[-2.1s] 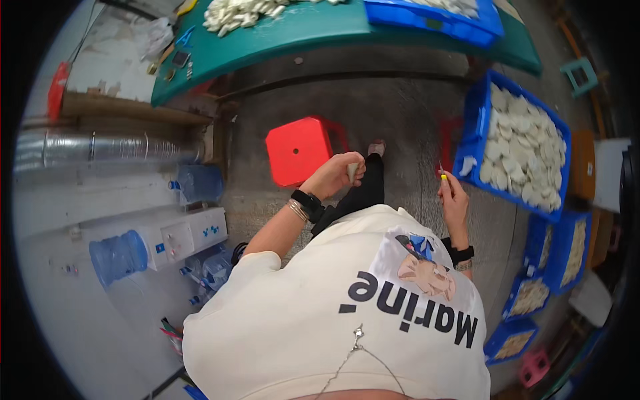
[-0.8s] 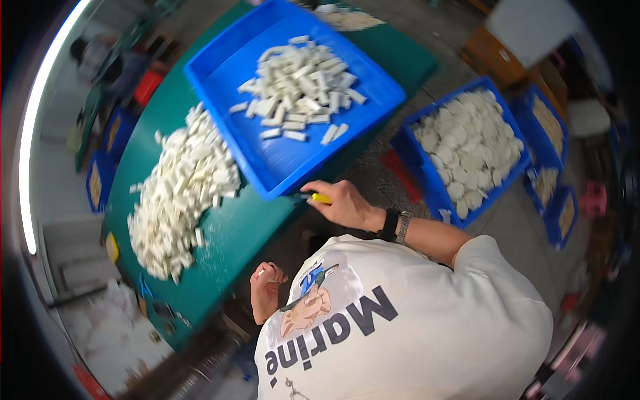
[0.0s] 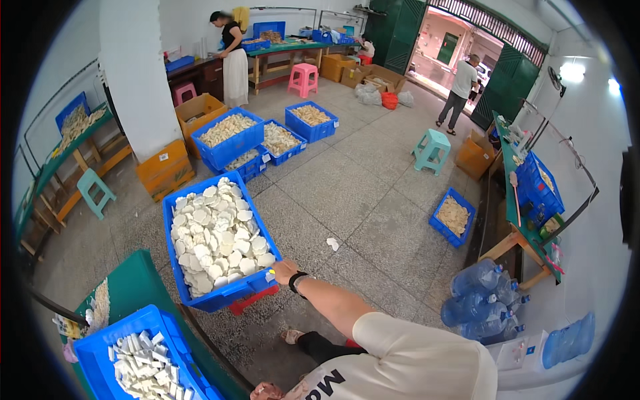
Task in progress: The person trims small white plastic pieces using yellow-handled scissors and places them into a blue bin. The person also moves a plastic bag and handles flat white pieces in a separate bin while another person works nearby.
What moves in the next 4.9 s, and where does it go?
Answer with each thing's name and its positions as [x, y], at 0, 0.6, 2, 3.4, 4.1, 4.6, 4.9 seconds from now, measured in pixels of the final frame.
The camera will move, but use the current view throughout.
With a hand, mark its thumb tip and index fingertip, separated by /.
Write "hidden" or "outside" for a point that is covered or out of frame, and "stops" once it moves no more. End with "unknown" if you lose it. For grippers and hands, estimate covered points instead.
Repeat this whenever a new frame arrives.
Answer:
yellow utility knife: [272, 273] [270, 277] [279, 273] hidden outside stops
left hand: [274, 392]/[273, 387] [248, 359]/[248, 361] [242, 340]/[240, 343] unknown

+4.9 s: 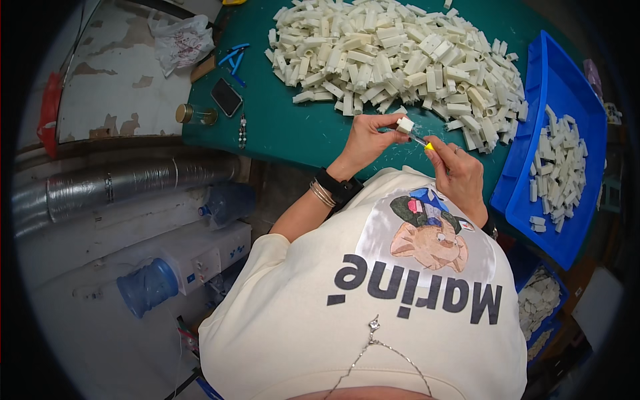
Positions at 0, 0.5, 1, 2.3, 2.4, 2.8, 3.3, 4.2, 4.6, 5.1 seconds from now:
small white rectangular plastic piece: [405, 126] [402, 131] [400, 133] [396, 129] [396, 129] [397, 128] [398, 138] [398, 139] [403, 144] [397, 132]
yellow utility knife: [429, 147] [428, 147] [428, 146] [421, 141] [421, 142] [422, 143] [425, 143] [424, 145] [440, 134] [425, 145]
left hand: [401, 134]/[410, 121] [401, 140]/[409, 127] [400, 142]/[409, 131] [393, 141]/[399, 123] [393, 139]/[399, 123] [394, 139]/[401, 123] [395, 146]/[403, 128] [397, 148]/[403, 130] [398, 153]/[408, 138] [390, 141]/[402, 124]
right hand: [429, 152]/[430, 139] [428, 153]/[430, 138] [428, 151]/[429, 136] [422, 146]/[424, 138] [422, 147]/[424, 138] [422, 146]/[424, 138] [426, 148]/[429, 138] [426, 150]/[428, 140] [440, 136]/[444, 134] [427, 137]/[433, 151]

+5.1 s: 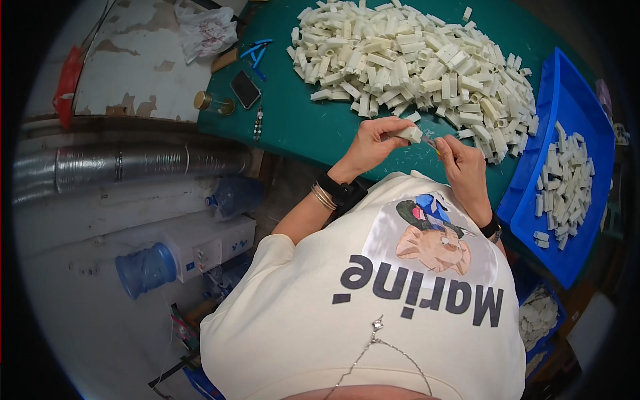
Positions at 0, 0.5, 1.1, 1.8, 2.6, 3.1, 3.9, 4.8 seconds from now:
small white rectangular plastic piece: [410, 134] [412, 137] [416, 138] [407, 115] [413, 126] [415, 125] [389, 181] [238, 261]
yellow utility knife: [436, 148] [433, 147] [434, 149] [428, 159] [435, 147] [435, 146] [400, 177] [231, 248]
left hand: [403, 143]/[415, 127] [404, 143]/[418, 129] [408, 143]/[420, 128] [402, 124]/[408, 108] [410, 135]/[416, 116] [411, 133]/[419, 117] [394, 195]/[394, 173] [241, 262]/[233, 258]
right hand: [439, 140]/[443, 155] [434, 138]/[443, 155] [436, 140]/[443, 157] [428, 150]/[435, 164] [438, 135]/[440, 153] [434, 137]/[437, 155] [383, 171]/[400, 178] [229, 261]/[232, 253]

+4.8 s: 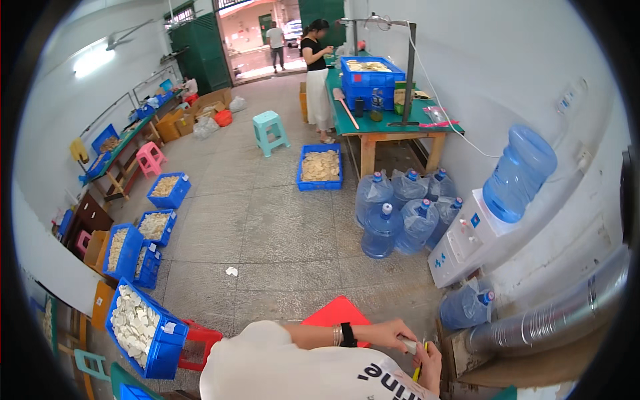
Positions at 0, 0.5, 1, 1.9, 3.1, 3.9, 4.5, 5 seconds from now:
small white rectangular plastic piece: [409, 346] [415, 264] [360, 223] [280, 136] [288, 128] [289, 135] [295, 121] [275, 125]
yellow utility knife: [420, 362] [441, 269] [380, 219] [378, 70] [377, 55] [387, 73] [373, 70] [344, 102]
left hand: [404, 350]/[417, 342] [416, 268]/[418, 251] [360, 223]/[361, 221] [279, 134]/[281, 137] [287, 126]/[290, 129] [288, 134]/[291, 137] [294, 120]/[297, 122] [274, 124]/[278, 125]
right hand: [419, 344]/[419, 352] [427, 266]/[427, 269] [372, 224]/[376, 226] [376, 72]/[379, 72] [373, 59]/[374, 55] [383, 76]/[390, 74] [371, 74]/[376, 71] [339, 105]/[345, 105]

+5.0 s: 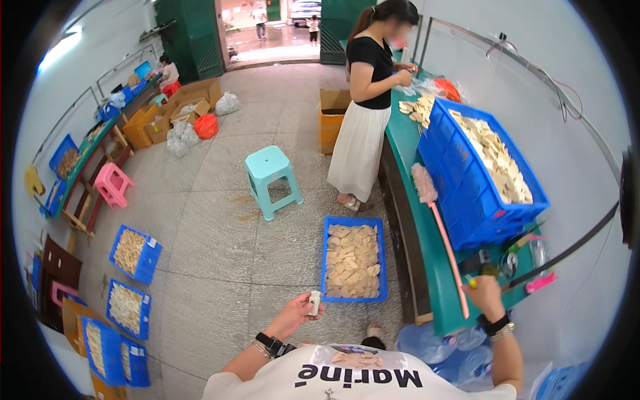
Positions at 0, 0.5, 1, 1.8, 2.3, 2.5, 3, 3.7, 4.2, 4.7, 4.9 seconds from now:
small white rectangular plastic piece: [314, 303] [291, 337] [328, 366] [325, 365] [352, 371] [348, 371] [335, 370] [264, 309] [211, 274] [190, 213] [187, 198]
yellow utility knife: [473, 284] [367, 363] [390, 395] [382, 385] [390, 393] [388, 393] [378, 388] [329, 337] [277, 275] [264, 210] [260, 189]
left hand: [312, 304]/[319, 297] [294, 329]/[299, 334] [337, 355]/[336, 364] [330, 348]/[329, 362] [348, 375]/[363, 362] [347, 376]/[360, 364] [330, 362]/[351, 362] [266, 294]/[271, 307] [208, 263]/[213, 263] [191, 204]/[193, 209] [187, 190]/[190, 192]
right hand: [463, 289]/[472, 288] [355, 367]/[367, 366] [379, 395]/[389, 393] [378, 377]/[374, 374] [391, 384]/[384, 379] [386, 385]/[381, 380] [374, 381]/[372, 375] [324, 329]/[323, 327] [270, 270]/[271, 270] [257, 203]/[257, 204] [253, 185]/[252, 186]

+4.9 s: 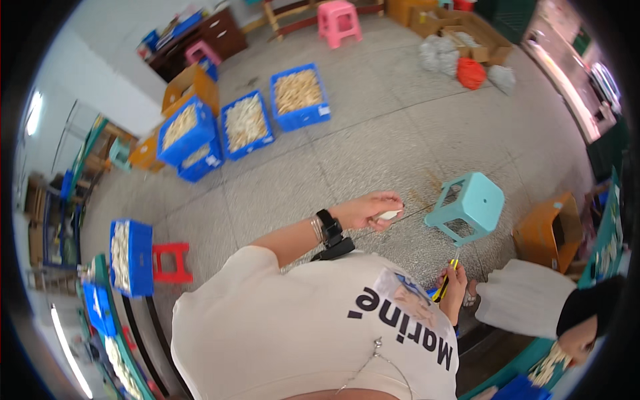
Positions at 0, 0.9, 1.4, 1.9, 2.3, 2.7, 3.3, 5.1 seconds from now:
small white rectangular plastic piece: [389, 214] [411, 83] [483, 77] [527, 93] [556, 127] [556, 146] [504, 116] outside
yellow utility knife: [447, 278] [469, 142] [518, 139] [543, 147] [552, 162] [533, 134] [458, 76] outside
left hand: [400, 206]/[399, 210] [416, 81]/[417, 82] [487, 74]/[487, 75] [530, 92]/[530, 94] [559, 130]/[559, 132] [558, 149]/[556, 152] [501, 116]/[498, 116] outside
right hand: [449, 265]/[447, 262] [469, 132]/[469, 134] [520, 133]/[520, 136] [546, 143]/[545, 147] [556, 163]/[554, 166] [536, 138]/[534, 141] [458, 80]/[456, 82] outside/[271, 399]

